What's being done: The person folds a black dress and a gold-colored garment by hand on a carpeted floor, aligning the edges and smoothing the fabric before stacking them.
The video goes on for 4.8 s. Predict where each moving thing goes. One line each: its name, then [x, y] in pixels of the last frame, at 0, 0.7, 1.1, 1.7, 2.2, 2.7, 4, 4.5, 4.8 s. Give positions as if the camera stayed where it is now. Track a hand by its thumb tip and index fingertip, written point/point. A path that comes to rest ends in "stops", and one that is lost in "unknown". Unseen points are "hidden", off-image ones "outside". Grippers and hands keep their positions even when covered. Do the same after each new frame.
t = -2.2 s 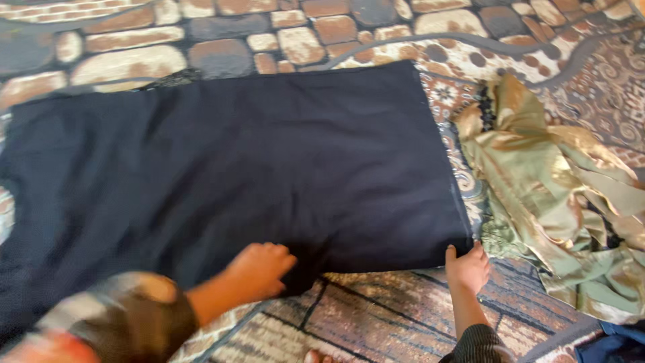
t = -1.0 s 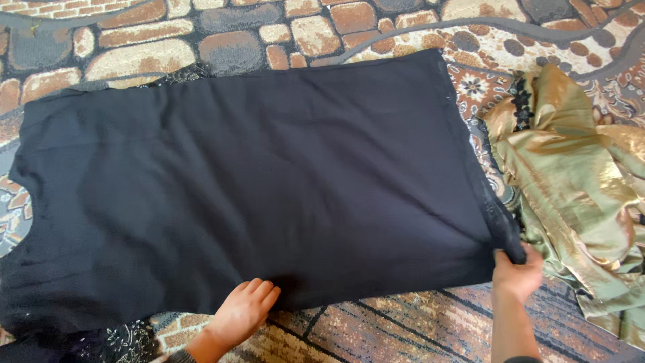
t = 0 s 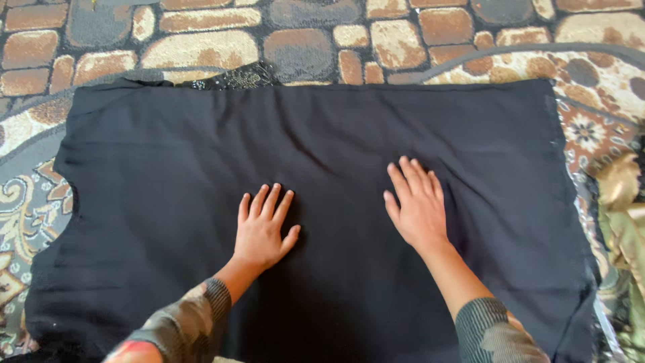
black embroidered dress: [307, 222] [312, 217] [310, 231] [307, 236] [302, 241] [308, 237] [257, 201] [289, 195] [287, 201]
left hand: [298, 222]/[289, 185] [275, 130]/[274, 119] [280, 194]/[282, 176] [274, 192]/[276, 175] [265, 202]/[268, 185] [205, 218]/[227, 202] [139, 188]/[128, 172] [100, 167]/[101, 165] [89, 164]/[88, 166]
right hand: [388, 194]/[395, 167] [398, 172]/[411, 145] [422, 167]/[425, 148] [467, 127]/[478, 113] [510, 191]/[523, 195] [514, 203]/[539, 193] [126, 162]/[132, 148] [217, 156]/[215, 153] [214, 185]/[223, 187]

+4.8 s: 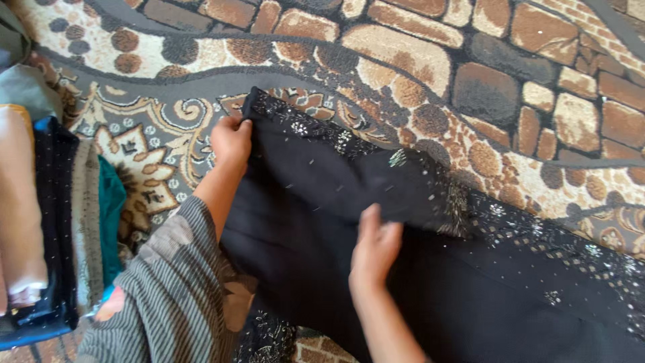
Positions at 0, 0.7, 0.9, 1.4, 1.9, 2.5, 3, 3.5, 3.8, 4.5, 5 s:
black embroidered dress: [443, 262] [444, 288] [448, 295] [442, 290] [434, 310] [434, 310] [427, 300] [426, 292] [435, 294] [453, 266] [449, 246]
left hand: [248, 121]/[242, 120] [282, 154]/[280, 142] [289, 147]/[285, 134] [278, 147]/[280, 124] [362, 324]/[390, 305] outside outside outside outside [457, 295]/[454, 290] [448, 258]/[447, 249]
right hand: [374, 208]/[372, 210] [431, 231]/[448, 221] [491, 235]/[502, 229] [474, 251]/[498, 238] [429, 349]/[428, 321] outside outside outside outside outside outside

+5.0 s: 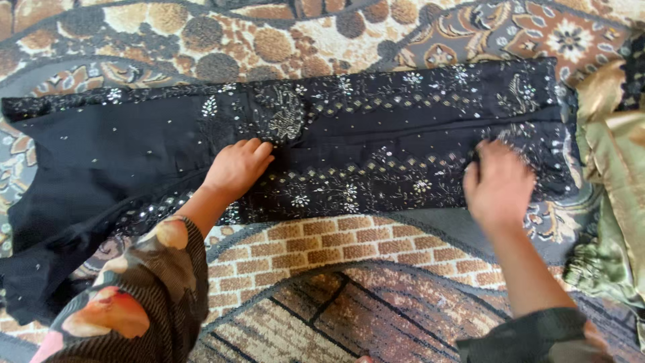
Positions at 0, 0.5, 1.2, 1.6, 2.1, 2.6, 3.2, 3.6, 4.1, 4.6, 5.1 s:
black embroidered dress: [287, 149] [291, 158] [295, 153] [298, 142] [289, 153] [274, 153] [282, 154] [286, 154] [273, 159] [282, 152] [267, 155]
left hand: [272, 160]/[265, 152] [121, 230]/[143, 191] [79, 237]/[72, 226] [74, 226]/[25, 204] [59, 241]/[76, 237] [72, 216]/[44, 199] [64, 216]/[61, 211] [75, 221]/[61, 208] [65, 226]/[63, 197] [59, 221]/[61, 211] [63, 213]/[55, 213]
right hand: [479, 166]/[494, 149] [408, 194]/[413, 171] [195, 261]/[195, 240] [197, 199]/[190, 172] [114, 294]/[129, 261] [92, 137]/[105, 124] [243, 140]/[222, 131] [255, 145]/[241, 106] [259, 108]/[261, 92] [296, 164]/[307, 132] [302, 150]/[303, 121]

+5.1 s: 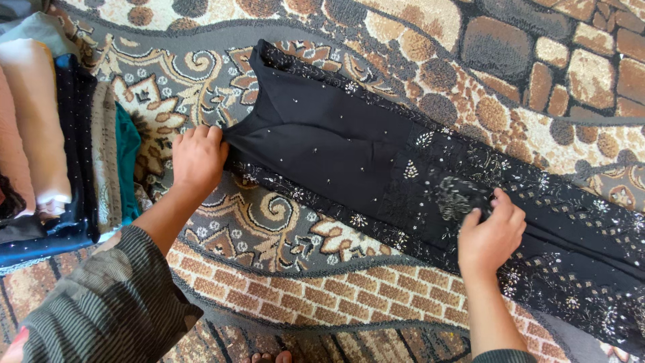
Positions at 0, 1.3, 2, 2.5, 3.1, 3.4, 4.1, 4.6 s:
black embroidered dress: [464, 207] [454, 222] [454, 222] [471, 229] [479, 232] [497, 239] [418, 203] [461, 233]
left hand: [225, 142]/[217, 139] [309, 190]/[318, 154] [469, 292]/[494, 259] [494, 304]/[515, 272] [502, 310]/[523, 278] [503, 310]/[524, 278] [481, 233]/[467, 219] [513, 273]/[506, 248]
right hand: [477, 211]/[499, 190] [390, 225]/[395, 192] outside/[592, 348] [627, 349]/outside outside outside [575, 280]/[604, 271] [614, 333]/[615, 302]

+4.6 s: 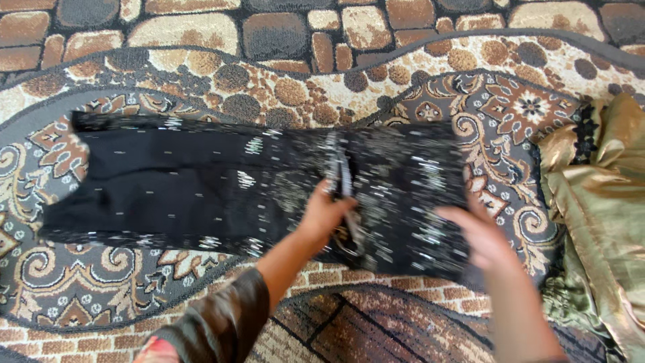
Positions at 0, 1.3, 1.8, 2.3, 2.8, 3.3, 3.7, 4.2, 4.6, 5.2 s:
black embroidered dress: [272, 192] [296, 206] [290, 205] [291, 212] [294, 214] [301, 207] [295, 212] [384, 262] [314, 228] [300, 219]
left hand: [353, 205]/[346, 187] [271, 213]/[271, 193] [253, 186]/[248, 171] [296, 157]/[293, 153] [294, 158]/[279, 144] [286, 231]/[272, 202] [267, 254]/[255, 223] [327, 278]/[328, 251] [301, 234]/[319, 223] [235, 230]/[215, 209]
right hand: [442, 215]/[451, 190] [428, 236]/[448, 221] [431, 211]/[452, 187] [433, 185]/[433, 175] [427, 198]/[437, 174] [421, 243]/[436, 223] [422, 247]/[435, 241] [553, 286]/[558, 260] [332, 247]/[365, 196] [337, 224]/[336, 204]

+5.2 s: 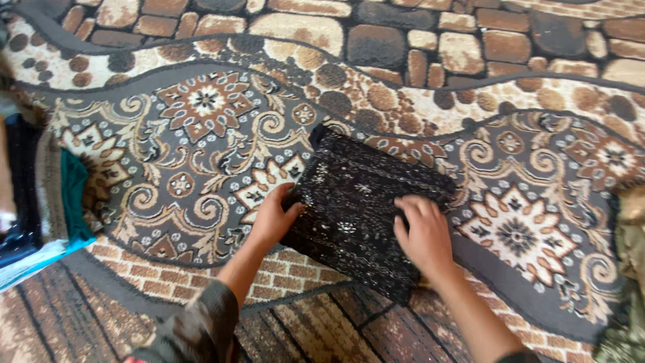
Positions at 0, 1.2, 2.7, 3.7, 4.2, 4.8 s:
black embroidered dress: [363, 210] [343, 172] [356, 170] [124, 199] [102, 102] [124, 117]
left hand: [303, 207]/[288, 186] [297, 249]/[296, 224] [305, 193]/[289, 190] [106, 167]/[116, 161] [148, 160]/[110, 154] [370, 173]/[375, 133]
right hand: [397, 220]/[399, 203] [412, 241]/[388, 219] [400, 197]/[405, 196] [246, 150]/[248, 145] [217, 122]/[226, 90] [381, 182]/[380, 149]

